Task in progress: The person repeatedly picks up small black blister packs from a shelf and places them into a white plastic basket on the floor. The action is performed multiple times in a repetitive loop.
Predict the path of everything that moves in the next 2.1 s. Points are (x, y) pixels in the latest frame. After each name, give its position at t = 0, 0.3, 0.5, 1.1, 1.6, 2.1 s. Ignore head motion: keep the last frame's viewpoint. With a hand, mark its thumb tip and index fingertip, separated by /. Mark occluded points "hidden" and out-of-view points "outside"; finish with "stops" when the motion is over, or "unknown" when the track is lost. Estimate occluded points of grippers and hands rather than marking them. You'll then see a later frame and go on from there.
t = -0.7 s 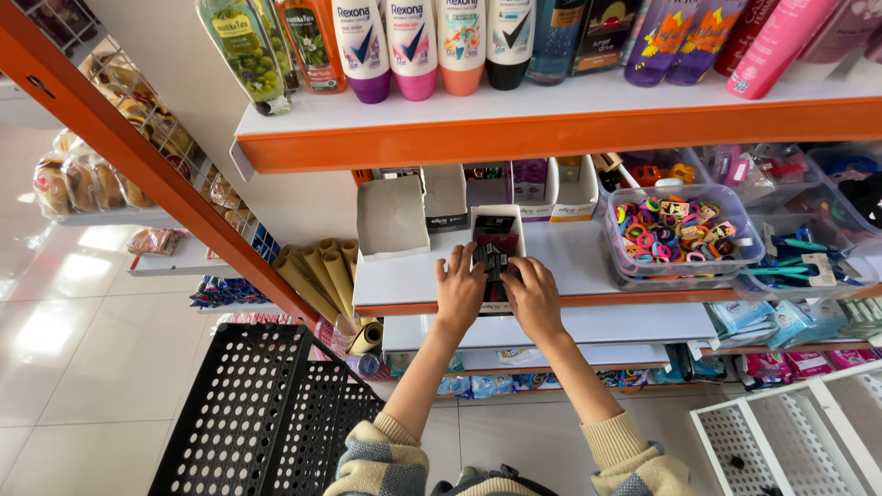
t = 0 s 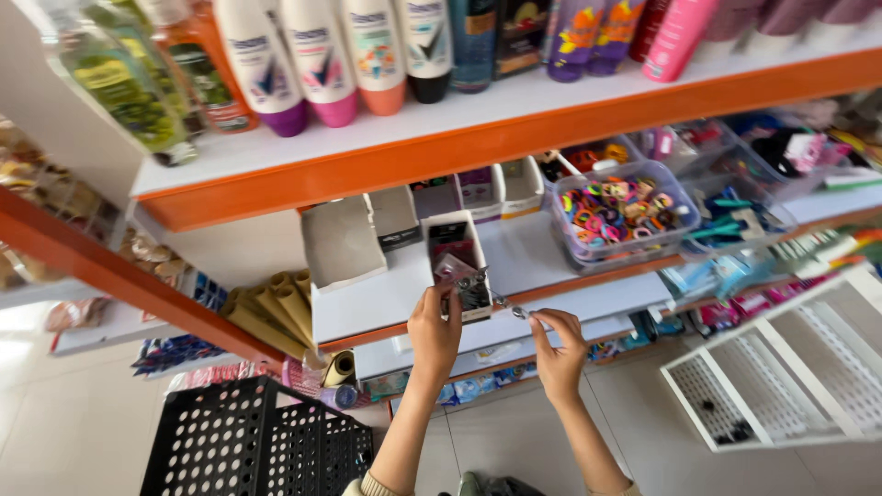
small blister card with black pieces: (453, 271) (566, 301) (635, 324) (827, 389) outside outside
small blister card with black pieces: (511, 307) (609, 341) (690, 372) outside outside outside
left hand: (454, 291)/(454, 289) (541, 300)/(544, 298) (610, 316)/(610, 313) (802, 378)/(794, 372) (868, 378)/(863, 377) outside
right hand: (533, 317)/(530, 314) (627, 364)/(632, 357) (709, 398)/(712, 393) outside outside outside

